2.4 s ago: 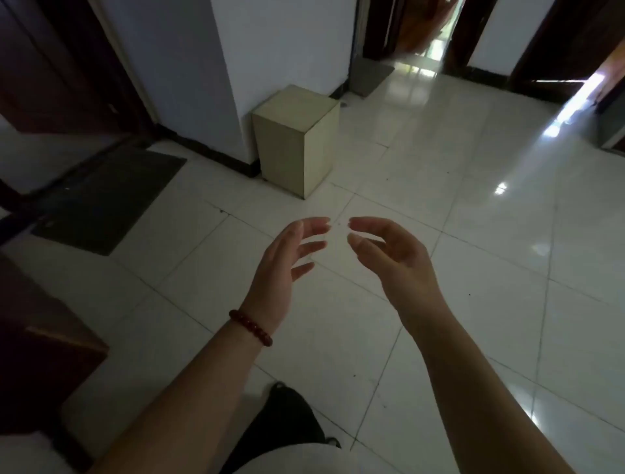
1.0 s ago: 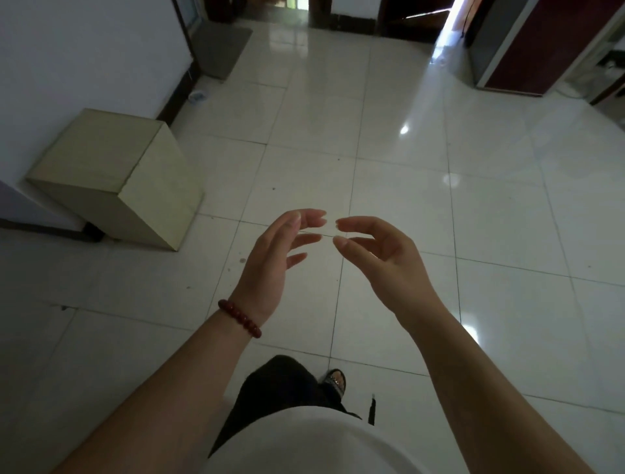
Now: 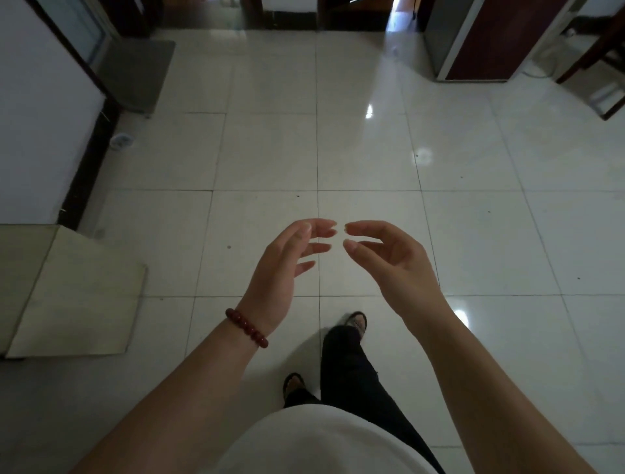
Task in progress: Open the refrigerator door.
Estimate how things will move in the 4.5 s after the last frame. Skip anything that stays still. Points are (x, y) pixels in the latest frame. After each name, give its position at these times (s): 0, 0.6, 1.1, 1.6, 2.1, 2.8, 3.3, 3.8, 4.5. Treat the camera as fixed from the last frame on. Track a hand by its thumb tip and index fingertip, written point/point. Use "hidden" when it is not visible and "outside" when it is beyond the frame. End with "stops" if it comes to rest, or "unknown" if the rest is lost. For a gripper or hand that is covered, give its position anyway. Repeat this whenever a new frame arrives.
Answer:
left hand: (307, 226)/(338, 225) (405, 36)/(419, 55) outside outside outside outside outside outside outside
right hand: (344, 240)/(344, 223) (424, 59)/(421, 56) outside outside outside outside outside outside outside

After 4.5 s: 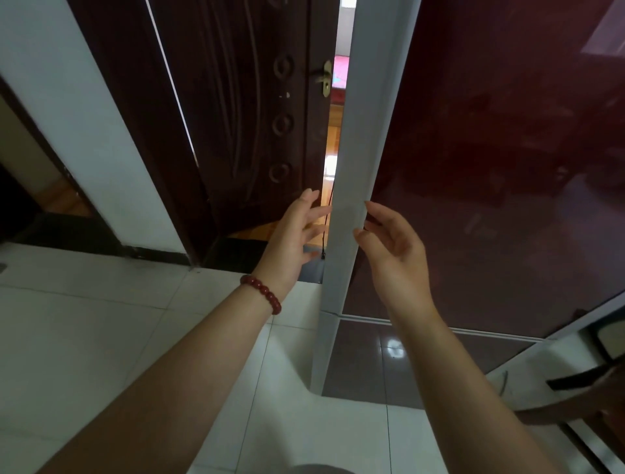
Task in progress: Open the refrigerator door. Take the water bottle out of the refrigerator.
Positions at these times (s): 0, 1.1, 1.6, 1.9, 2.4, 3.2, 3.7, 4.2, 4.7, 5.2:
dark red upper refrigerator door: (493, 156) (518, 150) (529, 152) (561, 187) (615, 271) outside outside outside outside outside
left hand: (309, 194)/(323, 189) (298, 160)/(320, 168) (290, 167)/(324, 181) (275, 219)/(325, 220) (218, 395)/(304, 346) outside outside unknown
right hand: (353, 232)/(358, 204) (368, 243)/(374, 214) (372, 260)/(379, 232) (384, 301)/(395, 267) outside/(411, 467) outside outside unknown

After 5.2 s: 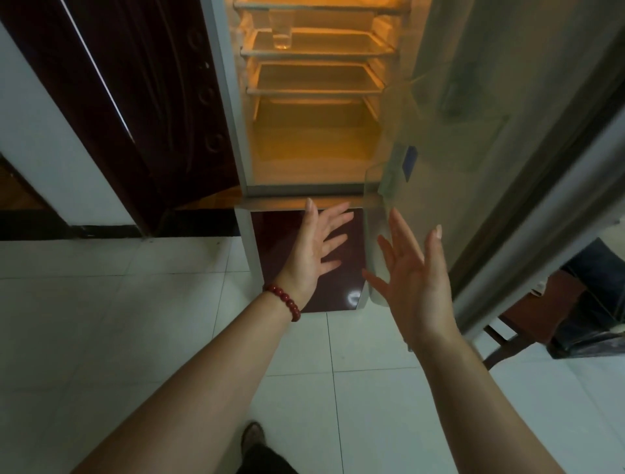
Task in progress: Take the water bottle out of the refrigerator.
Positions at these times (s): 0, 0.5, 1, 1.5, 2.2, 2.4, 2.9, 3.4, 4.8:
dark red upper refrigerator door: (508, 147) (470, 163) (470, 163) (470, 163) (470, 163) (470, 163) (470, 163) hidden hidden
left hand: (310, 199)/(352, 204) (277, 119)/(312, 130) (260, 46)/(290, 60) outside outside outside outside outside outside
right hand: (429, 225)/(386, 203) (350, 135)/(335, 133) (317, 68)/(311, 64) outside outside outside outside outside outside

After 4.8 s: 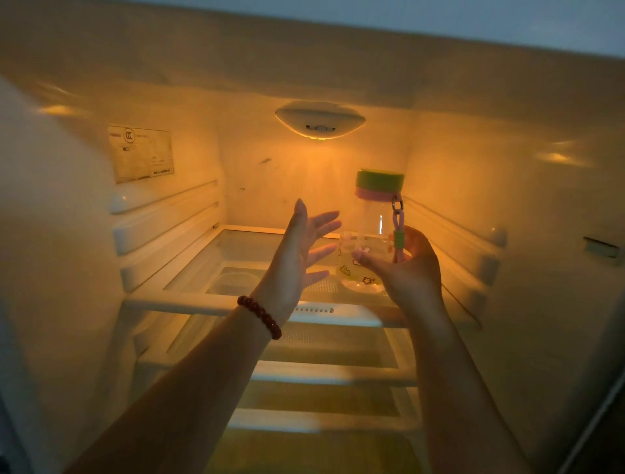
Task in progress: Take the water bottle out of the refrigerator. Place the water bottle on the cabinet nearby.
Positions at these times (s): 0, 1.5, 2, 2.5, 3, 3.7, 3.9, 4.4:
clear water bottle with green lid and pink strap: (372, 233) (9, 466) hidden hidden hidden hidden hidden hidden

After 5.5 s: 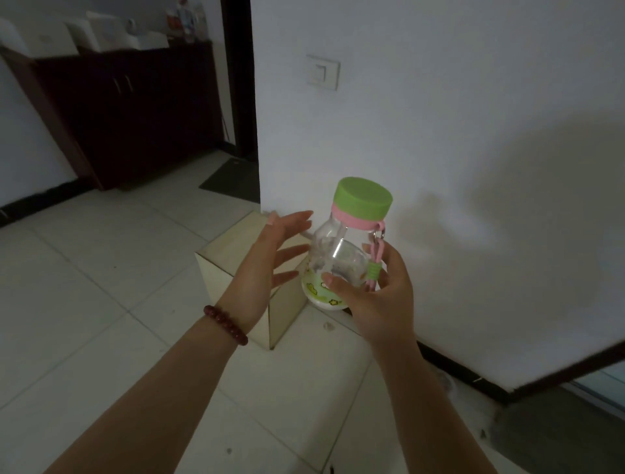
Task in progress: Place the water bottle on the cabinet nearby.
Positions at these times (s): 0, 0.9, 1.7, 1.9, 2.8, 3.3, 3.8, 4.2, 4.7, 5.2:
clear water bottle with green lid and pink strap: (347, 245) (293, 143) (277, 167) (278, 181) (279, 222) stops
left hand: (274, 209)/(316, 211) (255, 112)/(274, 117) (250, 143)/(263, 146) (253, 162)/(264, 164) (261, 208)/(269, 211) (258, 210)/(266, 213) (260, 201)/(268, 205) (262, 177)/(271, 182) (264, 153)/(273, 154) (264, 141)/(277, 144)
right hand: (324, 278)/(365, 238) (282, 157)/(302, 142) (266, 178)/(287, 167) (266, 192)/(286, 182) (268, 229)/(287, 225) (268, 235)/(286, 226) (274, 234)/(292, 226) (273, 209)/(290, 203) (284, 183)/(299, 171) (278, 164)/(297, 159)

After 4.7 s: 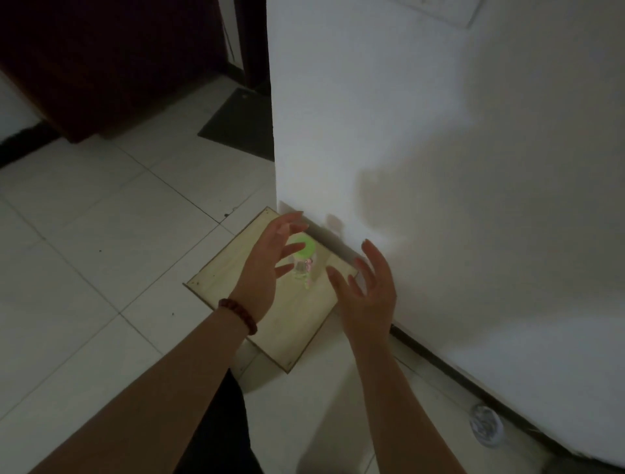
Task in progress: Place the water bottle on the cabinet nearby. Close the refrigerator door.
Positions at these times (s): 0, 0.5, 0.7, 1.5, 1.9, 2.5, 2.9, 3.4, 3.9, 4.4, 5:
left hand: (288, 221)/(308, 216) (288, 187)/(317, 189) (275, 177)/(312, 181) (478, 425)/(524, 455) outside unknown
right hand: (327, 270)/(361, 242) (318, 235)/(359, 217) (309, 222)/(349, 208) outside outside unknown

